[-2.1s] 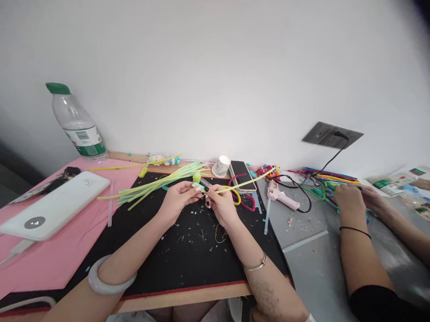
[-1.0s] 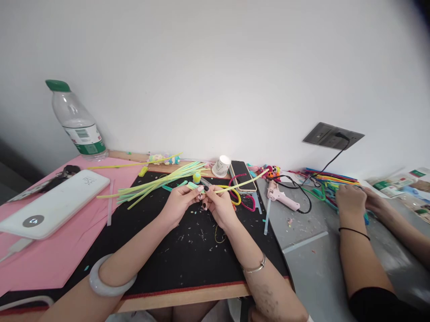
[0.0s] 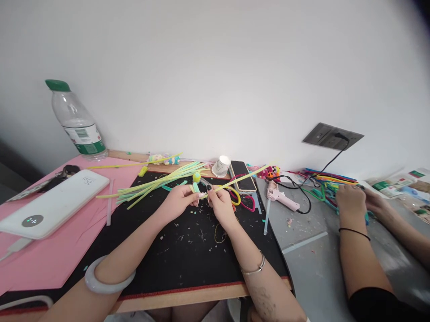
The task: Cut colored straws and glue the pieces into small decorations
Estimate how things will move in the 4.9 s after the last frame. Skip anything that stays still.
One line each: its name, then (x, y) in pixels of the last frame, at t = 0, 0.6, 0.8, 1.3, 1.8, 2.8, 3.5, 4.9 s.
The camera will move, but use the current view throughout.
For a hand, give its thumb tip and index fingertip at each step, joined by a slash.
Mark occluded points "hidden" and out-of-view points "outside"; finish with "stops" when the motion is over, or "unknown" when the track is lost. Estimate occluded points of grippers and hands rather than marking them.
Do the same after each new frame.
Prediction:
long light green pipe cleaner: (234, 182) (236, 183) (240, 185) (239, 184) (240, 185) (211, 180) (223, 182) (213, 183)
short mint green pipe cleaner piece: (196, 188) (191, 183) (192, 183) (192, 183) (194, 185) (204, 208) (199, 195) (199, 195)
left hand: (205, 196)/(200, 202) (203, 190)/(200, 194) (202, 190)/(201, 195) (203, 190)/(201, 194) (204, 191)/(202, 196) (208, 203)/(205, 210) (189, 178)/(188, 183) (209, 206)/(196, 215)
right hand: (208, 188)/(211, 201) (205, 190)/(207, 203) (206, 189)/(207, 202) (207, 187)/(207, 201) (209, 186)/(207, 200) (204, 193)/(208, 204) (217, 183)/(218, 197) (206, 190)/(214, 201)

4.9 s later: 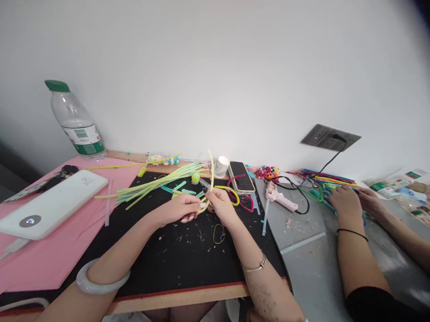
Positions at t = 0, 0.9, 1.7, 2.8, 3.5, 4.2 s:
long light green pipe cleaner: (212, 183) (226, 183) (223, 183) (200, 165) (203, 164) (204, 167)
orange and yellow scissors: (216, 191) (216, 191) (216, 191) (216, 187) (207, 194) (207, 196)
left hand: (208, 206)/(195, 215) (200, 196)/(199, 205) (199, 196)/(200, 205) (185, 175)/(187, 185) (188, 178)/(185, 187) (187, 179)/(186, 187)
right hand: (205, 191)/(212, 201) (214, 184)/(215, 199) (212, 184)/(212, 192) (217, 194)/(222, 194) (204, 203)/(216, 202) (203, 202)/(214, 206)

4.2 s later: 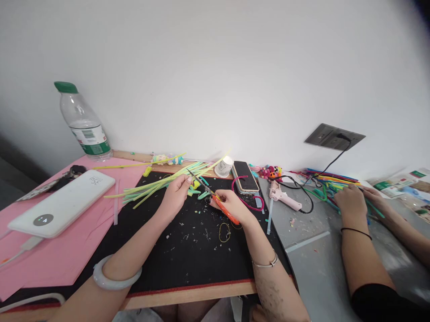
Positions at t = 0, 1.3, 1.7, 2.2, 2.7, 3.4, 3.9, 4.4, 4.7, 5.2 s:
long light green pipe cleaner: (210, 167) (209, 171) (210, 150) (192, 155) (188, 172) (162, 238) stops
orange and yellow scissors: (214, 196) (227, 184) (227, 182) (219, 189) stops
short mint green pipe cleaner piece: (203, 195) (203, 195) (203, 195) (203, 195) (203, 196) (212, 184) (205, 189) (204, 191) stops
left hand: (193, 178)/(192, 187) (203, 177)/(201, 178) (197, 167)/(198, 168) (179, 168)/(179, 166) (167, 166)/(166, 169) (189, 194)/(186, 192) (192, 192)/(192, 191) (193, 199)/(194, 200) (197, 196)/(198, 194) (201, 198)/(200, 193)
right hand: (209, 201)/(220, 205) (221, 185)/(230, 195) (222, 185)/(229, 194) (221, 193)/(222, 187) (210, 197)/(208, 198) (217, 190)/(215, 188) (213, 192)/(210, 189) stops

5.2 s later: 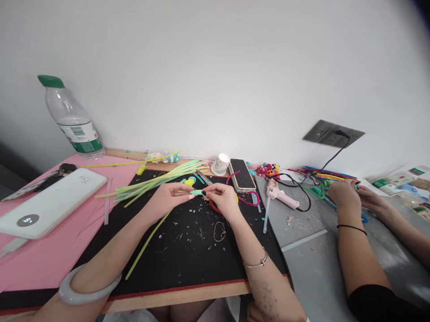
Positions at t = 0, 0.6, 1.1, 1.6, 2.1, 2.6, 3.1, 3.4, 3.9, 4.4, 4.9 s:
short mint green pipe cleaner piece: (198, 192) (197, 191) (194, 196) (193, 195) (193, 197) (193, 195) (195, 194) (190, 190) (182, 179) stops
short yellow-green pipe cleaner piece: (193, 194) (194, 193) (193, 197) (192, 197) (192, 197) (191, 195) (190, 193) (189, 191) (181, 180) stops
left hand: (195, 197)/(194, 191) (193, 193)/(188, 191) (195, 199)/(197, 192) (194, 189)/(198, 194) (196, 194)/(198, 198) (195, 199)/(197, 199) (196, 197)/(192, 207) (192, 189)/(191, 197) (185, 182)/(185, 187) stops
right hand: (205, 193)/(204, 191) (201, 197)/(202, 184) (201, 192)/(201, 194) (201, 195)/(200, 193) (200, 196)/(198, 194) (198, 196)/(198, 195) (205, 191)/(203, 191) (220, 197)/(220, 186) (207, 194)/(216, 196) (206, 201)/(218, 204) (205, 204)/(218, 206)

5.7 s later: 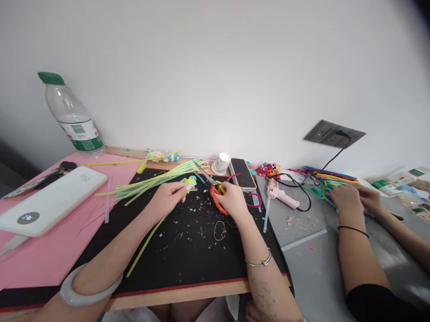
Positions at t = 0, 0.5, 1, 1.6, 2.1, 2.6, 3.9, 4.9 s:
long light green pipe cleaner: (148, 238) (148, 238) (151, 235) (197, 205) (208, 197) (208, 190) (215, 186) (223, 183)
short mint green pipe cleaner piece: (190, 186) (197, 195) (202, 188) (193, 189) hidden hidden hidden hidden
left hand: (192, 188)/(188, 199) (196, 197)/(199, 196) (182, 196)/(172, 199) (183, 178)/(178, 181) (194, 184)/(193, 187) (198, 196)/(191, 206) (193, 194)/(194, 201) (199, 187)/(201, 188)
right hand: (213, 192)/(221, 196) (201, 195)/(200, 196) (212, 187)/(207, 184) (194, 202)/(197, 190) (199, 191)/(201, 204) (205, 187)/(210, 198) (205, 187)/(209, 199) (219, 180)/(220, 192)

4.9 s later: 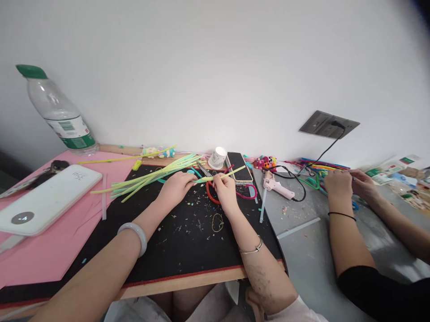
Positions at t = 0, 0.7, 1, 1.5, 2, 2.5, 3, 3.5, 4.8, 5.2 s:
long light green pipe cleaner: (218, 176) (219, 177) (219, 177) (219, 178) (218, 178) (217, 177) (215, 177) (200, 164) (193, 165) (193, 164)
left hand: (195, 182)/(198, 183) (193, 177)/(197, 177) (192, 175)/(196, 174) (198, 179)/(201, 177) (202, 183)/(201, 180) (202, 182)/(200, 180) (205, 187)/(205, 185) (195, 174)/(194, 180) (190, 173)/(189, 181) (190, 173)/(188, 181)
right hand: (215, 174)/(217, 186) (215, 174)/(216, 186) (214, 173)/(216, 186) (211, 176)/(212, 187) (208, 177)/(210, 189) (210, 174)/(209, 179) (201, 182)/(204, 184) (215, 189)/(218, 179) (204, 194)/(218, 195) (204, 193)/(217, 194)

